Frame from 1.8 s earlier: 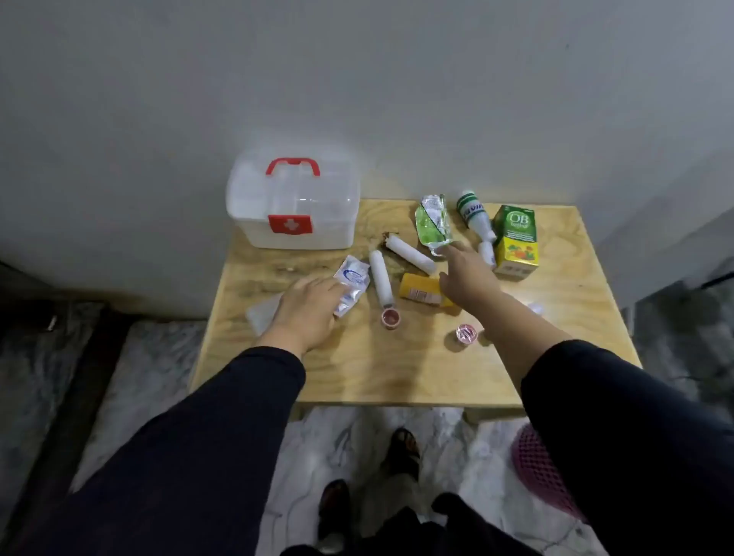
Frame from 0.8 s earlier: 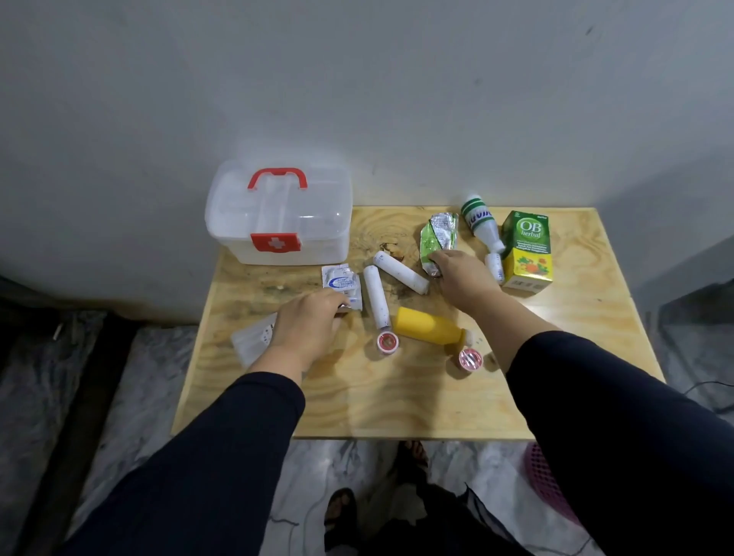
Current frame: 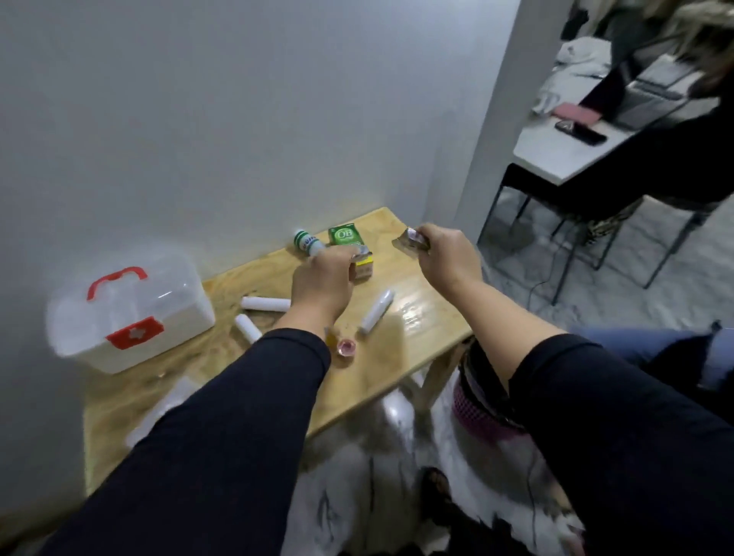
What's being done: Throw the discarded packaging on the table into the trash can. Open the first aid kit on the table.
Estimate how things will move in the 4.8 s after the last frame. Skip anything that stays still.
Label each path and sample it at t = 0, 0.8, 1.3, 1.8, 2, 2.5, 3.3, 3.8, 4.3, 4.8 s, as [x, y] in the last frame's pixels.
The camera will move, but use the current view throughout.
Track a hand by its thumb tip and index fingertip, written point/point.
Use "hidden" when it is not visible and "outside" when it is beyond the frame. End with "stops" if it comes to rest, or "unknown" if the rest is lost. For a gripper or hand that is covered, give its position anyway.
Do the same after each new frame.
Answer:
white and blue sachet wrapper: [358, 252] [555, 332] hidden hidden hidden hidden hidden hidden hidden hidden
green foil wrapper: [411, 241] [577, 333] hidden hidden hidden hidden hidden hidden hidden hidden
white first aid kit with clear lid and red latch: [130, 312] [130, 312] [130, 312] [130, 312] [130, 312] [130, 312] [130, 312] [125, 322] [104, 308] [110, 300]
left hand: [350, 261]/[359, 251] [550, 325]/[549, 311] [530, 289]/[527, 283] [340, 299]/[338, 287] [224, 336]/[229, 321] [106, 355]/[76, 313] [87, 342]/[70, 295] [104, 341]/[69, 303] [50, 280]/[30, 253] [39, 256]/[23, 225]
right hand: [426, 244]/[415, 235] [574, 339]/[580, 320] [562, 304]/[556, 291] [401, 295]/[393, 275] [307, 319]/[296, 298] [150, 324]/[123, 294] [157, 340]/[128, 302] [144, 322]/[143, 321] [91, 254]/[92, 252] [115, 288]/[108, 249]

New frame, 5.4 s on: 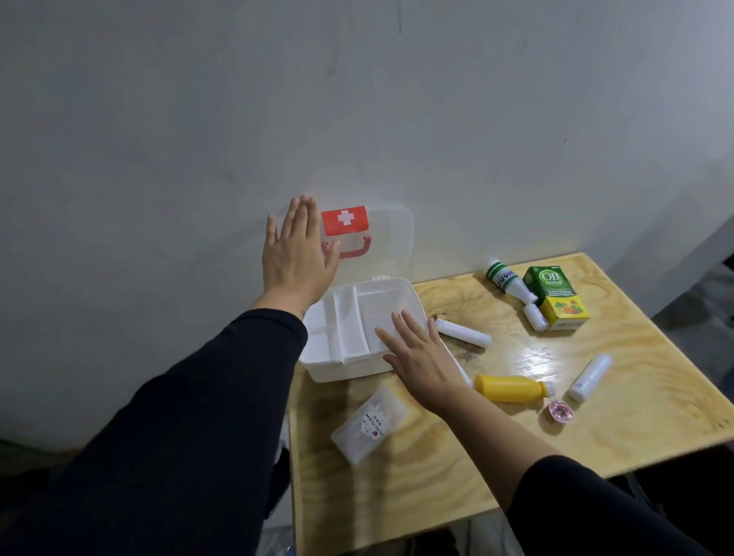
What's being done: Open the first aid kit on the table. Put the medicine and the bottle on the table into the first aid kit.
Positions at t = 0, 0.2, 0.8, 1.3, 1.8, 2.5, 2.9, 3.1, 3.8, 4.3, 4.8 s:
green and yellow OB Herbal medicine box: [555, 296] [555, 296] [555, 296] [555, 296] [569, 292] [455, 272] [391, 306] [375, 316] [376, 335] stops
left hand: [334, 238]/[307, 196] [332, 245]/[304, 197] [363, 312]/[349, 267] [489, 314]/[487, 296] [517, 321]/[509, 305] [399, 315]/[378, 298] [356, 352]/[319, 320] stops
right hand: [386, 350]/[378, 321] [386, 348]/[378, 320] [428, 337]/[426, 312] [555, 314]/[562, 303] [567, 312]/[588, 296] [470, 290]/[465, 245] [393, 316]/[400, 283] [383, 320]/[380, 294] [383, 321]/[376, 302] [392, 417]/[373, 385] [387, 436]/[375, 390]

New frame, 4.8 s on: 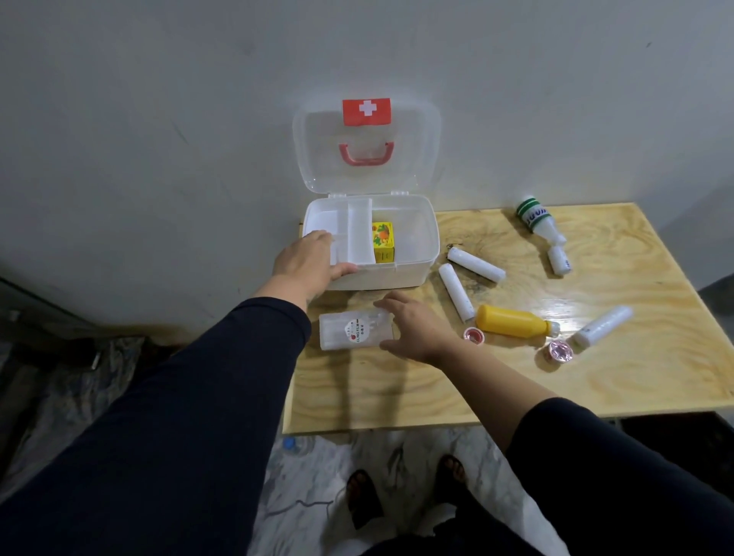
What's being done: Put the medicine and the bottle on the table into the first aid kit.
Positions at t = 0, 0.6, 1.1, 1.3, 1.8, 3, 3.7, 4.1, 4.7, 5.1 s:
small clear plastic case with label: [357, 329] [438, 230] [395, 229] [386, 231] [377, 227] stops
yellow bottle with white cap: [515, 322] [515, 322] [515, 322] hidden hidden [503, 309] [425, 190] [403, 224] stops
left hand: [357, 262]/[329, 229] [360, 262]/[331, 237] [359, 263]/[331, 232] [359, 261]/[332, 233] [357, 260]/[330, 236] [354, 261]/[330, 230] [351, 261]/[326, 230] [350, 258]/[328, 229] [372, 230]/[347, 219] [496, 210]/[503, 192]
right hand: [381, 344]/[376, 303] [464, 254]/[468, 211] [413, 236]/[415, 206] [405, 242]/[407, 220] [374, 236]/[378, 211] [510, 321]/[509, 292] [422, 197]/[436, 169] [409, 222]/[410, 206] [447, 192]/[449, 177] [577, 235]/[570, 222]

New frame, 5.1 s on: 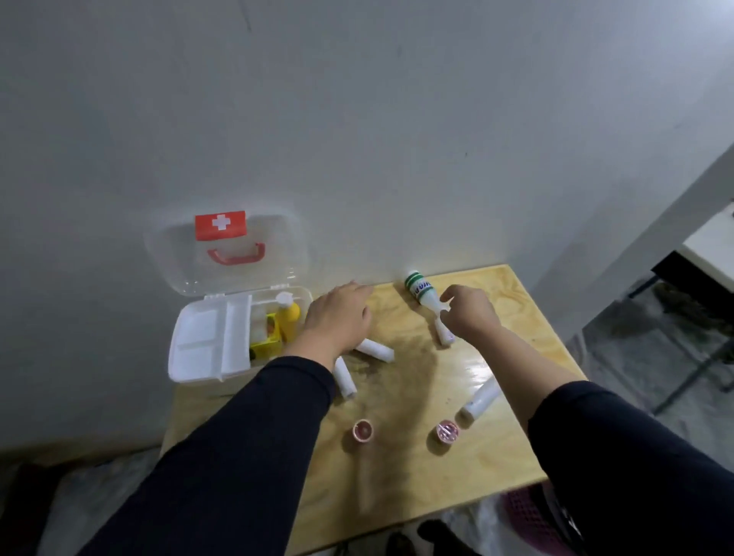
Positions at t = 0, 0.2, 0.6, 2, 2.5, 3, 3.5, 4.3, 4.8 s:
white bottle with green striped label: [424, 291] [424, 291] [425, 291] [286, 336] stops
long white gauze roll: [344, 376] [344, 376] [344, 376] [344, 376] [344, 376] [344, 376] [340, 372] [268, 267] [240, 324]
long white gauze roll: [374, 349] [374, 349] [374, 349] [374, 349] [374, 349] [374, 349] [345, 345] [292, 264] [251, 312]
left hand: [364, 302]/[373, 282] [393, 309]/[399, 297] [397, 316]/[399, 305] [235, 367]/[217, 336] [233, 369]/[213, 329] [233, 368]/[212, 328] [233, 368]/[213, 328] [232, 369]/[214, 349] [231, 369]/[211, 337]
right hand: [448, 312]/[443, 298] [451, 311]/[455, 298] [446, 309]/[447, 301] [285, 326]/[281, 309] [311, 300]/[314, 288] [324, 360]/[355, 335] [329, 354]/[350, 326] [269, 281]/[292, 249] [250, 343]/[247, 296]

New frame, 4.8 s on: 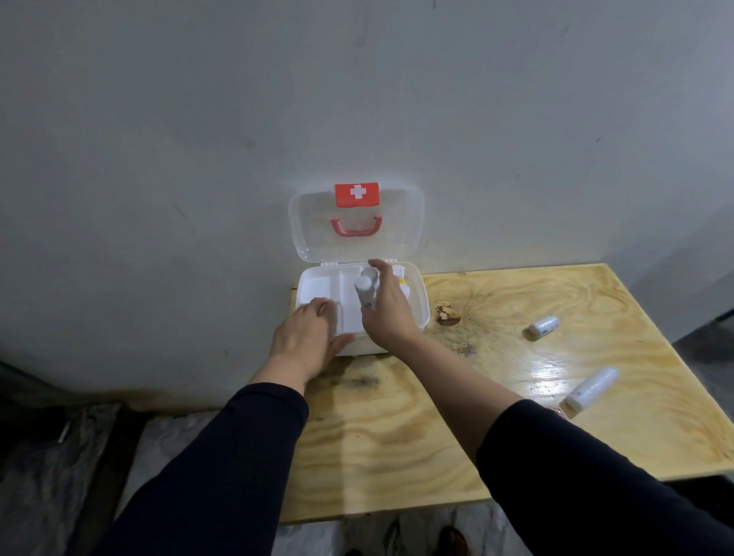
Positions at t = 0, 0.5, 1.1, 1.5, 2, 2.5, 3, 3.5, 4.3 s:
long white gauze roll: [365, 288] [372, 304] [374, 311] stops
long white gauze roll: [372, 279] [376, 296] stops
long white gauze roll: [591, 390] [591, 390] [591, 390] [583, 392] [533, 360] [521, 339] [408, 293] [349, 314] [349, 300]
short white bandage roll: [542, 327] [542, 327] [542, 327] [542, 327] [531, 316] [517, 298] [399, 241] [332, 276] [332, 281]
left hand: [353, 328]/[331, 298] [354, 328]/[333, 299] [443, 287]/[444, 281] [516, 337]/[514, 333] [497, 333]/[495, 330] [487, 324]/[486, 321] [367, 306]/[361, 283] [343, 321]/[295, 289] [340, 318]/[298, 288]
right hand: [372, 307]/[371, 263] [371, 318]/[370, 283] [519, 314]/[511, 298] [592, 369]/[606, 358] [529, 314]/[540, 310] [519, 311]/[512, 282] [396, 255]/[390, 220] [330, 288]/[329, 258] [425, 302]/[426, 284]

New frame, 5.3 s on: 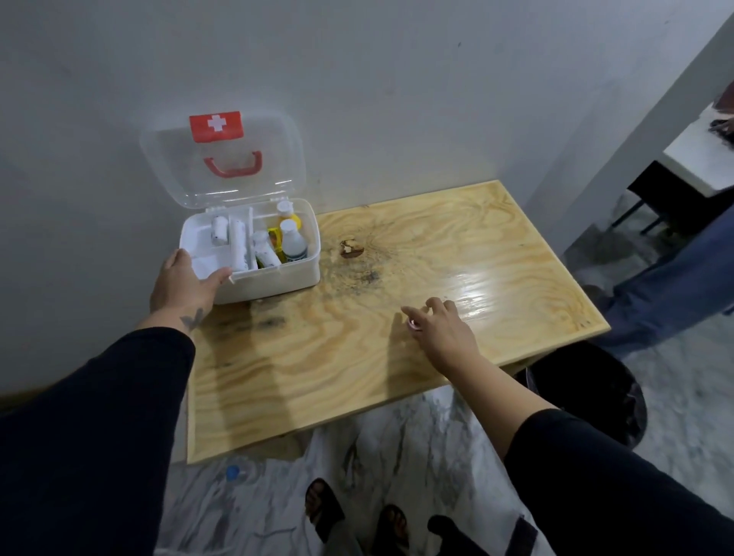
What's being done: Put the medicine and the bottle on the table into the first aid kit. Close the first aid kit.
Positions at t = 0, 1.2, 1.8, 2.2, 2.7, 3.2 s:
white first aid kit with clear lid and red latch: [242, 216] [242, 216] [242, 216] [245, 220] [257, 241] [258, 246]
small red and white tape roll: [415, 323] [191, 253] [214, 255] [214, 255] hidden hidden
left hand: [229, 264]/[186, 253] [216, 275]/[199, 258] [211, 273]/[198, 254] [207, 266]/[201, 256] [198, 242]/[180, 216] [237, 272]/[197, 226]
right hand: [412, 322]/[404, 305] [208, 254]/[176, 240] [221, 154]/[188, 116] [223, 139]/[210, 118] [261, 265]/[245, 243] [267, 271]/[268, 224]

